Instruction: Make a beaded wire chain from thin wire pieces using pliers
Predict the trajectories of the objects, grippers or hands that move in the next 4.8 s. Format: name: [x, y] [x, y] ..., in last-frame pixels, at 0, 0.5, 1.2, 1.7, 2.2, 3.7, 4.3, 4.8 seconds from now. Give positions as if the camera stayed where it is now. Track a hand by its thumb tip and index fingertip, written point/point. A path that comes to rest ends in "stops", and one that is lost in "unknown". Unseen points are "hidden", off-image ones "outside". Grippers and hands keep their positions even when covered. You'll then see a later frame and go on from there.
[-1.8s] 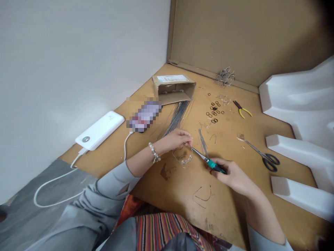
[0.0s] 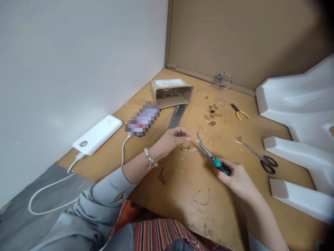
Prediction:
green-handled needle-nose pliers: [216, 162] [219, 159] [212, 162] [212, 162] [214, 165] [226, 162] stops
beaded wire loop: [188, 146] [185, 144] [182, 152] [181, 152] [182, 155] [197, 166] [200, 175] [199, 175]
left hand: [192, 139]/[189, 136] [192, 137]/[188, 138] [192, 146]/[188, 149] [192, 147]/[188, 151] [192, 150]/[190, 153] [203, 157]/[202, 157] [204, 161]/[201, 165] [204, 162]/[201, 165]
right hand: [217, 170]/[212, 163] [220, 168]/[217, 157] [215, 168]/[215, 156] [216, 168]/[216, 157] [219, 172]/[216, 160] [212, 164]/[215, 161] [216, 163]/[216, 158] [215, 163]/[215, 157]

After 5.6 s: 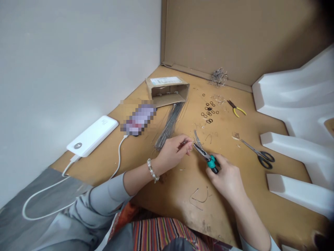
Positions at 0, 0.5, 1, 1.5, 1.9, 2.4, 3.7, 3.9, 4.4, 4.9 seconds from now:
green-handled needle-nose pliers: [210, 160] [211, 159] [210, 159] [212, 159] [209, 160] [228, 157] [241, 159] stops
beaded wire loop: [186, 147] [186, 147] [186, 147] [186, 149] [185, 150] [186, 151] [198, 169] stops
left hand: [192, 143]/[192, 146] [191, 145]/[193, 146] [193, 145]/[193, 148] [194, 144]/[192, 147] [192, 143]/[191, 145] [190, 138]/[189, 141] [197, 154]/[199, 157] [198, 159]/[199, 158] [198, 158]/[199, 161] [199, 161]/[203, 163]
right hand: [210, 166]/[208, 156] [211, 164]/[210, 155] [211, 163]/[211, 155] [214, 162]/[213, 154] [211, 165]/[210, 155] [228, 164]/[226, 154] [205, 160]/[203, 163] [203, 161]/[202, 164] [203, 163]/[201, 166] [203, 163]/[202, 168]

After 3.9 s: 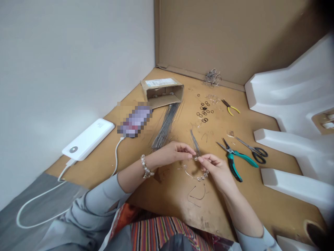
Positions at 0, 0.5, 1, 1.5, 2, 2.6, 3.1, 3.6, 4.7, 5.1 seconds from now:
beaded wire loop: [195, 169] [192, 168] [193, 168] [194, 166] [192, 160] [191, 164] [192, 171] stops
short thin wire piece: hidden hidden hidden hidden hidden hidden hidden hidden [205, 134] [194, 141]
left hand: [194, 156]/[195, 156] [194, 156]/[195, 159] [195, 159]/[199, 160] [195, 155]/[197, 156] [190, 147]/[186, 148] [194, 151]/[192, 158] [195, 160]/[192, 167] [192, 159]/[194, 160] [191, 157]/[193, 159] [187, 143]/[191, 140]
right hand: [199, 158]/[198, 162] [199, 160]/[197, 163] [199, 161]/[199, 166] [201, 159]/[198, 159] [201, 161]/[197, 155] [199, 163]/[194, 158] [206, 146]/[204, 148] [200, 141]/[200, 138] [210, 138]/[206, 138] [203, 143]/[200, 145]

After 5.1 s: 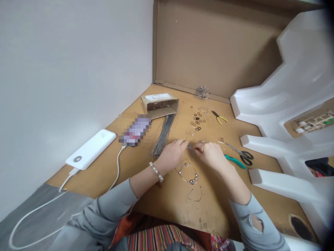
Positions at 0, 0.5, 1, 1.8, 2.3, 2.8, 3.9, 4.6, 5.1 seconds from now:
green-handled needle-nose pliers: [230, 159] [230, 159] [230, 159] [230, 159] [230, 159] [230, 159] [212, 162] stops
short thin wire piece: [189, 146] [188, 150] [189, 152] [192, 154] [191, 154] [190, 155] [188, 156] stops
left hand: [184, 149]/[187, 146] [181, 150]/[180, 154] [187, 152]/[186, 156] [193, 153]/[189, 155] [193, 152]/[189, 155] [192, 153]/[187, 156] [187, 151]/[186, 156] stops
right hand: [197, 148]/[195, 151] [197, 149]/[195, 150] [192, 154]/[190, 157] [194, 155]/[193, 156] [193, 155]/[193, 156] [207, 157]/[207, 149] [218, 158]/[215, 152] [217, 158]/[212, 152] [217, 157]/[212, 152]

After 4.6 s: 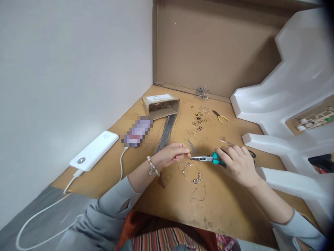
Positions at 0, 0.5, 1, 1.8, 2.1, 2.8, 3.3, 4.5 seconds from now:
green-handled needle-nose pliers: [214, 159] [214, 158] [214, 158] [223, 159] [220, 156] [216, 162] [215, 166] [212, 164]
left hand: [190, 151]/[188, 155] [191, 151]/[189, 156] [190, 151]/[188, 156] [193, 155]/[190, 155] [192, 157]/[188, 157] stops
right hand: [220, 156]/[214, 151] [220, 155]/[214, 150] [220, 155]/[214, 151] [236, 162]/[231, 163] [231, 160]/[222, 153] [224, 163]/[218, 155] [225, 163]/[215, 157] [223, 160]/[210, 155]

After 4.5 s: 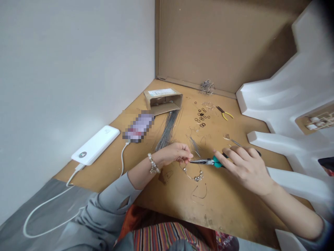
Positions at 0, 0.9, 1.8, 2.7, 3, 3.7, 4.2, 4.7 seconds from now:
green-handled needle-nose pliers: [215, 162] [222, 161] [229, 160] stops
beaded wire loop: [193, 171] [193, 171] [193, 171] [193, 171] [195, 172] [196, 173] [193, 163] [198, 158]
short thin wire piece: [190, 160] [193, 150] [196, 155] [202, 157] [198, 160] [200, 161] hidden hidden
left hand: [194, 156]/[189, 157] [194, 150]/[189, 151] [198, 162]/[194, 160] [194, 160]/[193, 163] [193, 160]/[195, 160] [196, 160]/[200, 162] [198, 155]/[198, 157] [195, 146]/[193, 149]
right hand: [227, 159]/[214, 153] [229, 168]/[224, 166] [203, 153]/[196, 152] [205, 158]/[203, 159] [202, 162]/[199, 163] [202, 161]/[201, 164] [202, 157]/[199, 156] [203, 155]/[200, 158]

